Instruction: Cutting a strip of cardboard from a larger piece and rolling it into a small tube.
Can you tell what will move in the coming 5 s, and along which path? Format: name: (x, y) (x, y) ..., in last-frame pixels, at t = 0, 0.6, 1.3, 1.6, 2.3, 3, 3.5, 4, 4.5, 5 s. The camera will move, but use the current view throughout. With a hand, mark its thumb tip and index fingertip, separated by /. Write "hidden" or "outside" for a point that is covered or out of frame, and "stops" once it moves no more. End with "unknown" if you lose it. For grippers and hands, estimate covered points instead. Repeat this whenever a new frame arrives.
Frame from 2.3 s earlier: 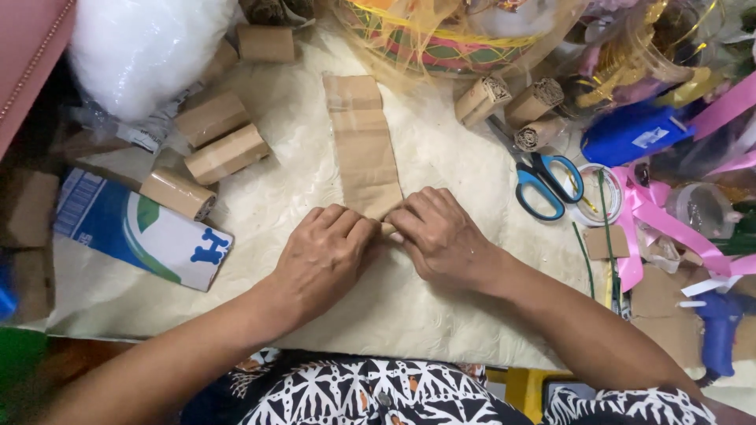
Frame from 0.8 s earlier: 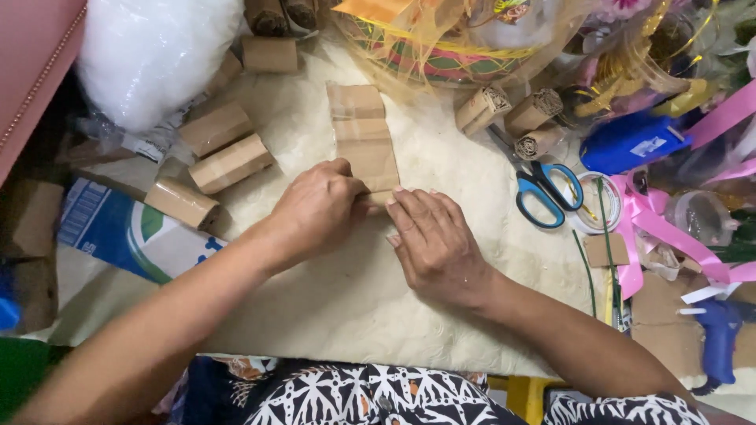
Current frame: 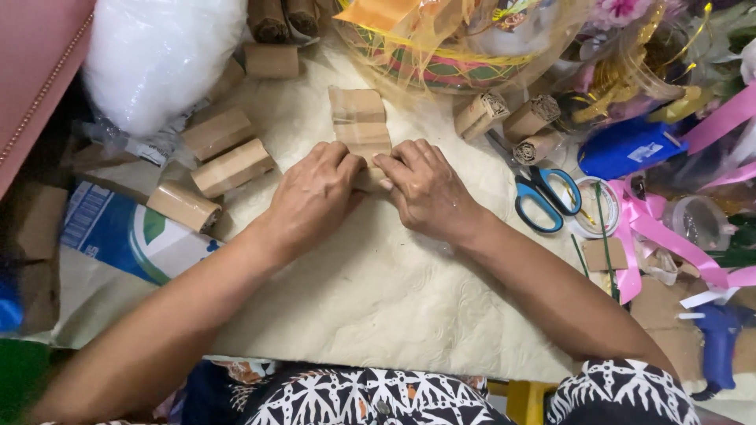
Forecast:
brown cardboard strip rolled into a tube: (363, 136) (385, 201) (366, 184) (356, 183) (365, 160) (420, 189) (436, 194) (421, 198) (425, 195) (420, 184)
left hand: (355, 197)/(354, 171) (391, 256)/(381, 239) (363, 205)/(355, 193) (345, 210)/(349, 180) (366, 178)/(363, 109) (420, 222)/(424, 157) (435, 221)/(435, 150) (426, 222)/(427, 171) (431, 223)/(426, 179) (427, 212)/(419, 172)
right hand: (381, 181)/(377, 165) (411, 278)/(403, 240) (366, 226)/(373, 170) (356, 181)/(355, 146) (368, 128)/(357, 111) (411, 193)/(434, 186) (450, 210)/(446, 157) (428, 208)/(425, 171) (441, 197)/(433, 165) (708, 127)/(690, 125)

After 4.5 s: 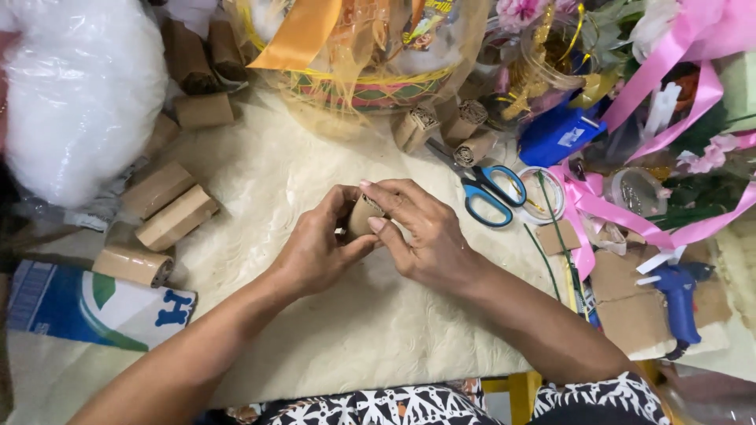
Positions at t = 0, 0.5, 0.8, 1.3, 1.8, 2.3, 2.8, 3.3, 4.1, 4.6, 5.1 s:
brown cardboard strip rolled into a tube: (365, 215) (360, 205) (358, 205) (361, 207) (363, 209) (363, 209) (359, 206) (356, 210) (353, 208) (379, 245) (360, 207)
piece of clear tape: hidden hidden hidden hidden (589, 128) (582, 130) (562, 157) (372, 237) (368, 217) (387, 245) hidden
left hand: (379, 240)/(369, 198) (371, 231)/(357, 193) (368, 231)/(357, 195) (371, 233)/(359, 198) (371, 235)/(361, 201) (372, 236)/(361, 199) (368, 234)/(357, 199) (363, 237)/(351, 192) (363, 234)/(343, 193) (384, 271)/(399, 225) (359, 221)/(374, 192)
right hand: (376, 216)/(362, 187) (617, 107)/(603, 108) (603, 117)/(600, 129) (602, 112)/(601, 110) (581, 133)/(573, 145) (575, 141)/(569, 146) (558, 160)/(553, 174) (377, 232)/(400, 251) (373, 209)/(398, 221) (407, 274)/(374, 234) (639, 104)/(626, 117)

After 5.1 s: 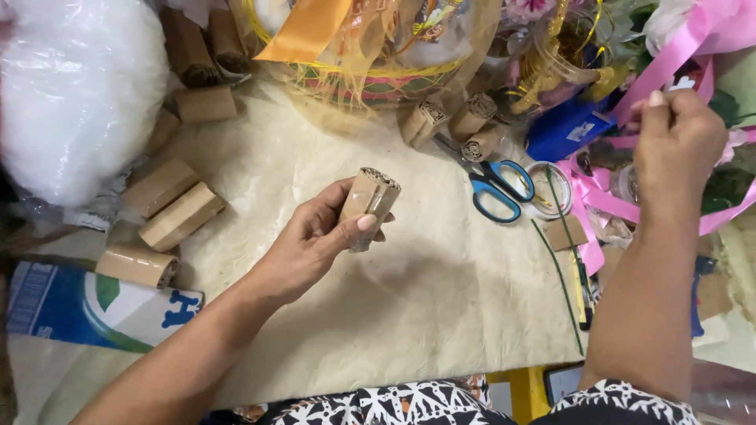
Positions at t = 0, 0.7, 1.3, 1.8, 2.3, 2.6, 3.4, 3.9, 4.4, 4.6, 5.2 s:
brown cardboard strip rolled into a tube: (369, 204) (366, 202) (368, 202) (369, 204) (367, 202) (361, 199) (364, 175) (362, 174) (353, 174) (352, 173) (363, 176)
piece of clear tape: hidden hidden (604, 121) (600, 122) (587, 126) (572, 137) (372, 215) (359, 206) (356, 205) (355, 206) (357, 215)
left hand: (369, 219)/(382, 188) (370, 216)/(377, 180) (372, 219)/(376, 183) (372, 220)/(377, 184) (371, 219)/(376, 183) (366, 211)/(373, 178) (356, 210)/(345, 154) (359, 213)/(346, 152) (348, 198)/(333, 151) (346, 198)/(329, 154) (350, 198)/(349, 150)
right hand: (649, 98)/(635, 111) (609, 104)/(616, 107) (597, 127)/(600, 134) (593, 127)/(586, 136) (582, 131)/(575, 142) (564, 150)/(559, 159) (378, 207)/(385, 227) (371, 198)/(385, 216) (364, 206)/(374, 216) (363, 207)/(371, 213) (363, 211)/(392, 223)

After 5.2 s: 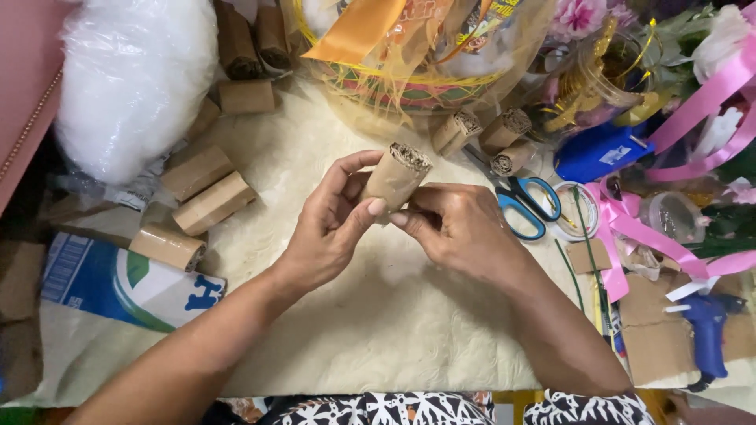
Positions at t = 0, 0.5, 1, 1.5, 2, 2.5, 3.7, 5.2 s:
brown cardboard strip rolled into a tube: (395, 179) (401, 200) (395, 183) (397, 209) (392, 189) (378, 209) (374, 213) (385, 211)
left hand: (380, 199)/(384, 153) (371, 196)/(400, 180) (378, 192)/(388, 164) (400, 217)/(412, 183) (373, 193)/(392, 169) (364, 180)/(399, 193) (353, 171)/(390, 210) (392, 198)/(387, 222)
right hand: (392, 214)/(419, 228) (382, 225)/(415, 226) (439, 191)/(416, 123) (402, 189)/(399, 187) (418, 189)/(394, 137) (396, 210)/(383, 165) (382, 228)/(368, 176) (392, 217)/(375, 188)

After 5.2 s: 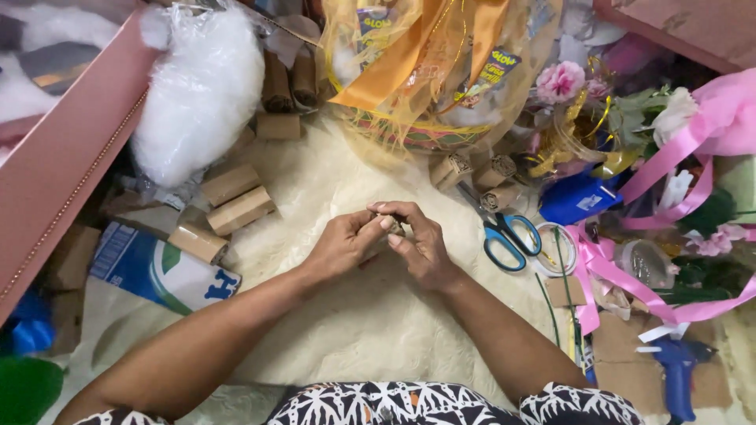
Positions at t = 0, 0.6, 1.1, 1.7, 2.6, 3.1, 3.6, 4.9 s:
brown cardboard strip rolled into a tube: (384, 230) (389, 240) (401, 221) (400, 222) (408, 223) (434, 181) (432, 179) (432, 174)
small taped cardboard roll: (450, 170) (450, 170) (450, 170) (450, 170) (450, 170) (450, 170) (450, 170) (394, 232)
left hand: (391, 220)/(385, 241) (382, 212)/(384, 236) (402, 245)/(388, 225) (401, 263)/(390, 221) (407, 267)/(396, 223) (386, 235)/(372, 193) (381, 231)/(375, 195) (388, 220)/(412, 214)
right hand: (389, 235)/(377, 210) (387, 227)/(377, 210) (397, 222)/(380, 211) (400, 222)/(382, 214) (422, 235)/(381, 201) (410, 206)/(418, 177) (414, 198)/(422, 164) (415, 210)/(399, 201)

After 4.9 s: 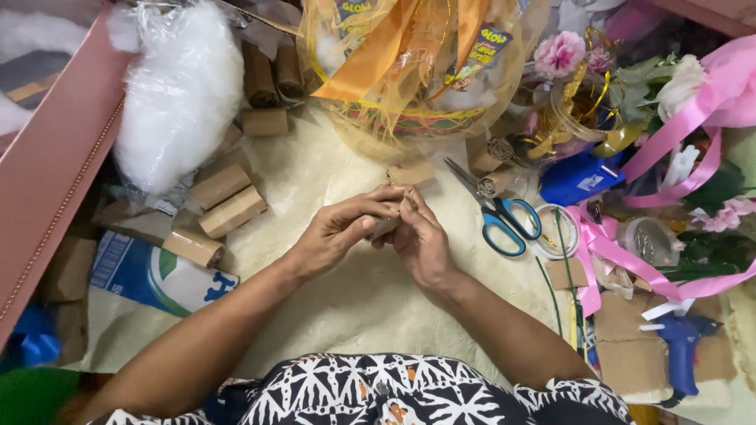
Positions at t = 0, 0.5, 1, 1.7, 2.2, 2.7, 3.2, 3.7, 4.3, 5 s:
small taped cardboard roll: (385, 224) (399, 194) (428, 172) (468, 140) stops
cardboard strip with black tape and red print: hidden hidden hidden hidden hidden hidden hidden hidden (381, 212) (349, 233)
left hand: (375, 216)/(400, 208) (374, 210)/(385, 171) (371, 213)/(373, 177) (365, 212)/(369, 177) (363, 209)/(369, 176) (366, 194)/(368, 161) (276, 27)/(272, 19) (267, 59)/outside (442, 326)/(456, 315) (328, 202)/(312, 185)
right hand: (406, 200)/(390, 191) (415, 190)/(410, 172) (445, 165)/(457, 128) (389, 196)/(393, 178) unknown

